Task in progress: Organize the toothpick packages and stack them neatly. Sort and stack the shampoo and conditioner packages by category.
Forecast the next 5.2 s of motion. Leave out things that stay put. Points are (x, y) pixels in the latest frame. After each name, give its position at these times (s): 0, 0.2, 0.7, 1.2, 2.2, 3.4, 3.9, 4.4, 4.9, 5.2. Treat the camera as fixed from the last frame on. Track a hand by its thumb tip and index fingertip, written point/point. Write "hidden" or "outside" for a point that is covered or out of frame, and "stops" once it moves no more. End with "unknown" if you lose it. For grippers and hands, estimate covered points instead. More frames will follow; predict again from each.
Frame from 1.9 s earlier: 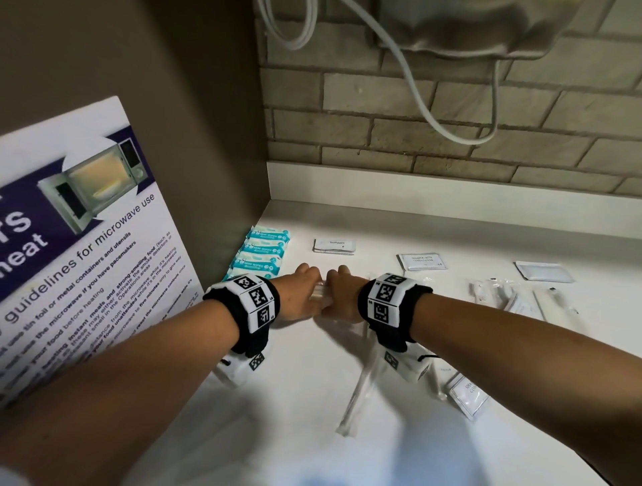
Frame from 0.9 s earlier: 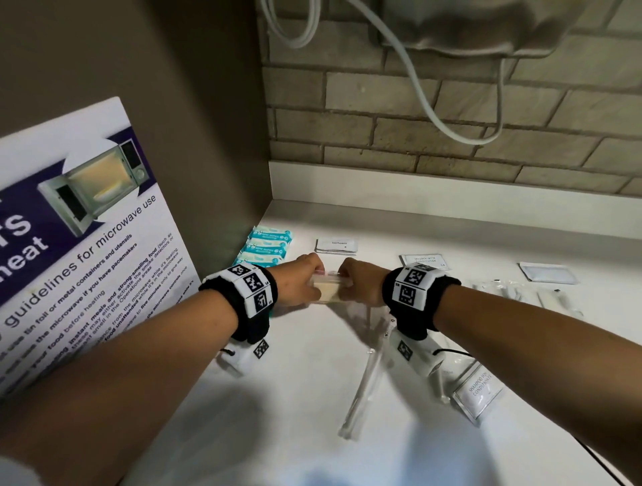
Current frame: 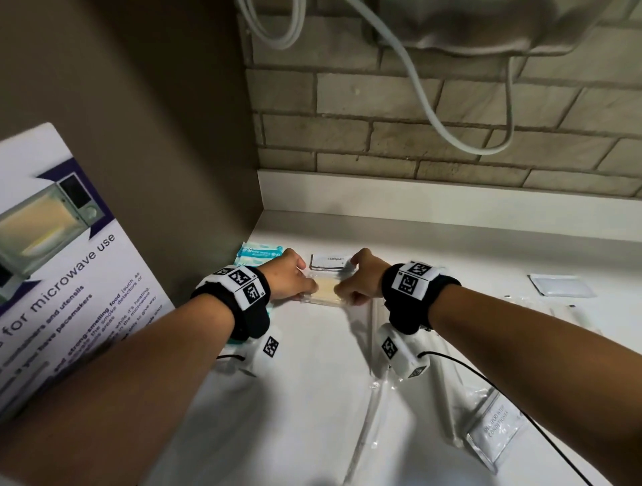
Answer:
white shampoo and conditioner sachet: (494, 428) (494, 428) (494, 428) (494, 428) (494, 428) (494, 428) (494, 428) (488, 409) (477, 329) (489, 303)
toothbrush in clear wrapper: (368, 426) (368, 426) (368, 426) (368, 426) (442, 358) (518, 321) (520, 310) (473, 316) (458, 342) (463, 342)
left hand: (315, 287)/(304, 268) (319, 288)/(306, 269) (318, 288)/(303, 268) (354, 276)/(344, 273) (411, 352)/(427, 324) (471, 350)/(472, 340) (472, 350)/(475, 334) (515, 414)/(491, 362) (487, 323)/(487, 306) (501, 296)/(501, 296)
right hand: (341, 298)/(353, 273) (339, 293)/(354, 269) (337, 292)/(358, 266) (348, 328)/(386, 326) (456, 335)/(473, 336) (536, 321)/(534, 326) (538, 318)/(546, 319) (490, 331)/(506, 325) (479, 330)/(492, 324) (515, 322)/(514, 318)

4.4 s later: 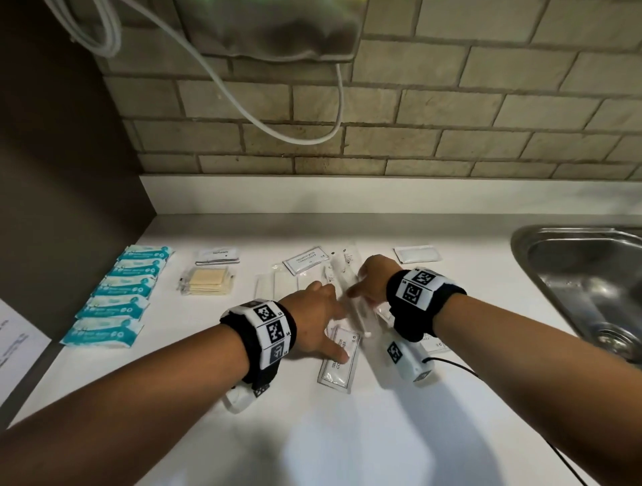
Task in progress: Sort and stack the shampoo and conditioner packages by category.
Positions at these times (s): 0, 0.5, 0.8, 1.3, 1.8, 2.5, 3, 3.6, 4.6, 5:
white shampoo and conditioner sachet: (339, 361) (316, 292) (327, 269) (405, 281) (383, 270) (359, 262) (395, 241) (359, 252) (248, 235) (247, 237)
white shampoo and conditioner sachet: (400, 343) (400, 343) (400, 343) (410, 346) (409, 338) (394, 307) (400, 247) (357, 252) (248, 236) (248, 239)
white shampoo and conditioner sachet: hidden hidden (386, 306) (386, 306) (386, 306) (400, 282) (398, 245) hidden hidden hidden
white shampoo and conditioner sachet: (416, 255) (416, 255) (416, 255) (416, 255) (416, 255) (416, 255) (416, 255) (400, 253) (308, 258) (311, 261)
toothbrush in clear wrapper: (354, 291) (345, 315) stops
left hand: (351, 359)/(345, 322) (323, 286)/(323, 272) (337, 262)/(337, 262) (417, 273)/(412, 263) (389, 250)/(388, 252) (351, 251)/(361, 244) (394, 222)/(394, 229) (348, 233)/(353, 233) (236, 215)/(242, 215) (239, 220)/(242, 218)
right hand: (344, 296)/(360, 289) (335, 296)/(350, 291) (355, 283)/(359, 281) (431, 375)/(407, 347) (431, 336)/(422, 325) (406, 305)/(398, 290) (405, 255)/(405, 234) (402, 260)/(414, 253) (312, 254)/(296, 242) (314, 256)/(310, 247)

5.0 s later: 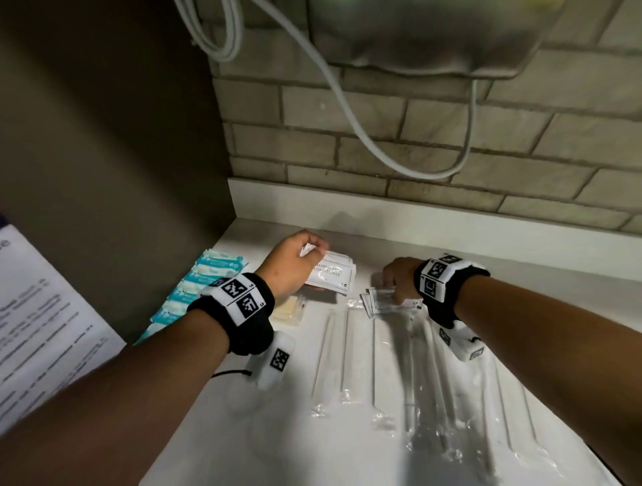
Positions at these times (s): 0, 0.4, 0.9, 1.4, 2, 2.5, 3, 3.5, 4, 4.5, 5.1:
white shampoo and conditioner sachet: (330, 272) (312, 271) (336, 283) (291, 302) (251, 392) (250, 384) (253, 376) (261, 371) (255, 376) (257, 354) (256, 349)
white shampoo and conditioner sachet: (330, 273) (314, 274) (338, 287) (290, 306) (251, 392) (250, 384) (253, 376) (261, 371) (255, 376) (257, 354) (256, 349)
white shampoo and conditioner sachet: (389, 301) (384, 300) (393, 294) (328, 349) hidden hidden hidden hidden hidden hidden hidden
white shampoo and conditioner sachet: (379, 303) (376, 304) (389, 300) (308, 373) hidden hidden hidden hidden hidden hidden hidden
left hand: (324, 249)/(327, 247) (299, 265)/(308, 248) (323, 276)/(329, 250) (277, 301)/(295, 276) (253, 397)/(264, 359) (236, 384)/(245, 364) (242, 396)/(250, 359) (234, 371)/(245, 355) (240, 361)/(235, 322) (244, 342)/(232, 322) (246, 336)/(238, 320)
right hand: (396, 299)/(391, 284) (401, 305)/(393, 293) (404, 306)/(398, 285) (333, 354)/(328, 332) (266, 436)/(278, 360) (262, 397)/(272, 375) (259, 388)/(277, 367) (284, 373)/(278, 358) (282, 381)/(280, 367) (273, 368)/(281, 350) (279, 360)/(287, 340)

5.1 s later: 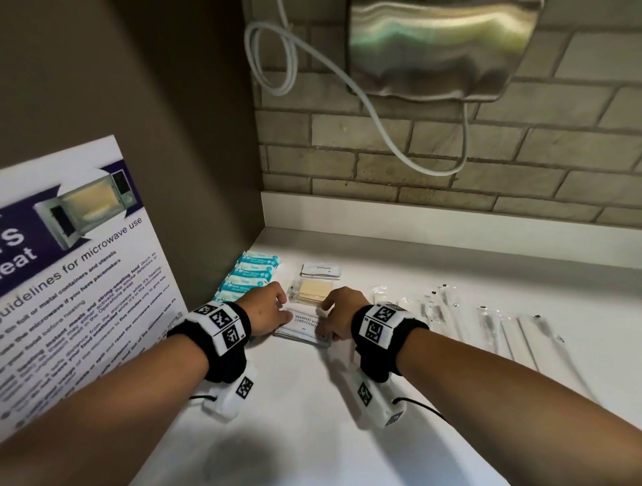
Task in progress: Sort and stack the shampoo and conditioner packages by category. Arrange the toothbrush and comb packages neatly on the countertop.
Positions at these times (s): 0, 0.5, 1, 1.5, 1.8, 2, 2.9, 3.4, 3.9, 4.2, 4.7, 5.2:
toothbrush in clear wrapper: (431, 309) (431, 309) (431, 309) (431, 309) (431, 309) (431, 309) (431, 309) (427, 341) (424, 330) (439, 327) (456, 330) (467, 322)
toothbrush in clear wrapper: (449, 309) (449, 309) (449, 309) (449, 309) (449, 309) (449, 309) (449, 309) (451, 327) (472, 332) (490, 335) (485, 334) (476, 312)
left hand: (293, 313)/(284, 302) (296, 302)/(289, 294) (364, 357)/(353, 341) (357, 353)/(355, 331) (363, 346)/(359, 327) (380, 347)/(375, 326) (387, 339)/(395, 330) (444, 352)/(424, 354) (447, 326)/(433, 341) (463, 323)/(457, 335) (490, 327)/(465, 337) (505, 290)/(491, 288)
right hand: (324, 331)/(326, 318) (335, 314)/(344, 303) (388, 354)/(385, 326) (383, 356)/(390, 345) (387, 345)/(391, 338) (409, 347)/(408, 335) (404, 342)/(407, 332) (445, 359)/(475, 366) (495, 326)/(506, 339) (522, 330)/(537, 347) (512, 334)/(529, 351) (525, 328)/(529, 343)

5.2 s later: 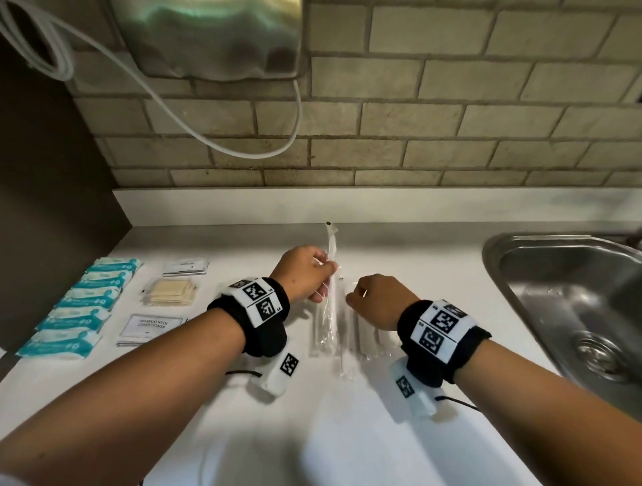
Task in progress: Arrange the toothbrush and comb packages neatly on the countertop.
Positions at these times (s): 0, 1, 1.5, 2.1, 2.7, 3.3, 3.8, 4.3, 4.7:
toothbrush in clear wrapper: (326, 296) (318, 294) (257, 296) (219, 300) (362, 303) (423, 330) stops
toothbrush in clear wrapper: (330, 286) (318, 284) (262, 284) (239, 288) (368, 293) (349, 326) (350, 323) (357, 326) (364, 328)
toothbrush in clear wrapper: (385, 309) (385, 309) (385, 309) (385, 309) (395, 315) (403, 321) (415, 322) (434, 317) (432, 318)
white comb in clear wrapper: hidden hidden (353, 274) (281, 309) (287, 305) (293, 299) stops
left hand: (335, 263)/(329, 262) (320, 262)/(317, 261) (265, 256)/(262, 254) (239, 265)/(238, 265) (361, 273)/(357, 274) (355, 340)/(357, 308) (405, 349)/(381, 326) (412, 344)/(386, 329) (415, 338)/(389, 325)
right hand: (350, 295)/(359, 307) (367, 316)/(381, 313) (344, 295)/(362, 298) (268, 322)/(291, 314) (362, 315)/(377, 293) (393, 307)/(398, 296) (425, 351)/(415, 316) (440, 351)/(428, 310) (441, 344)/(422, 300)

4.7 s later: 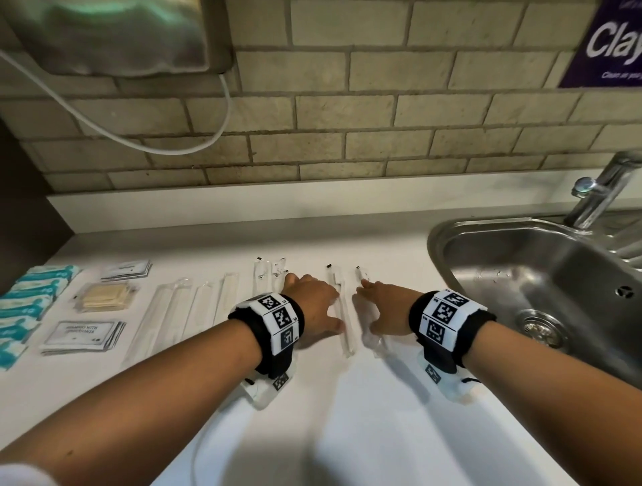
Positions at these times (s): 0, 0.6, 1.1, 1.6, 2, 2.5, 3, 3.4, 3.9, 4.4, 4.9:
toothbrush in clear wrapper: (340, 311) (343, 309) (349, 305) (345, 281) stops
toothbrush in clear wrapper: (296, 316) (301, 317) (323, 307) (332, 310) (328, 308) (317, 278) stops
toothbrush in clear wrapper: (261, 278) (261, 278) (261, 278) (261, 278) (261, 278) (261, 278) (251, 300) (260, 308) (270, 311) stops
toothbrush in clear wrapper: (279, 274) (279, 274) (279, 274) (279, 274) (279, 274) (279, 282) (279, 290) (290, 294) (295, 307) (297, 307) (297, 302)
toothbrush in clear wrapper: (369, 304) (364, 286) (366, 280) stops
left hand: (348, 324)/(325, 313) (314, 343)/(305, 324) (337, 330)/(326, 313) (348, 337)/(337, 316) (344, 334)/(332, 315) (315, 291)/(314, 281) (269, 304)/(258, 306) (267, 323)/(268, 309) (268, 323)/(270, 296) (281, 344)/(267, 330) (283, 338)/(263, 328)
right hand: (371, 327)/(357, 286) (346, 345)/(338, 307) (351, 329)/(343, 294) (357, 341)/(346, 297) (355, 340)/(343, 292) (330, 300)/(323, 283) (274, 310)/(284, 308) (292, 307)/(303, 281) (300, 311)/(299, 298) (303, 345)/(303, 340) (302, 341)/(300, 339)

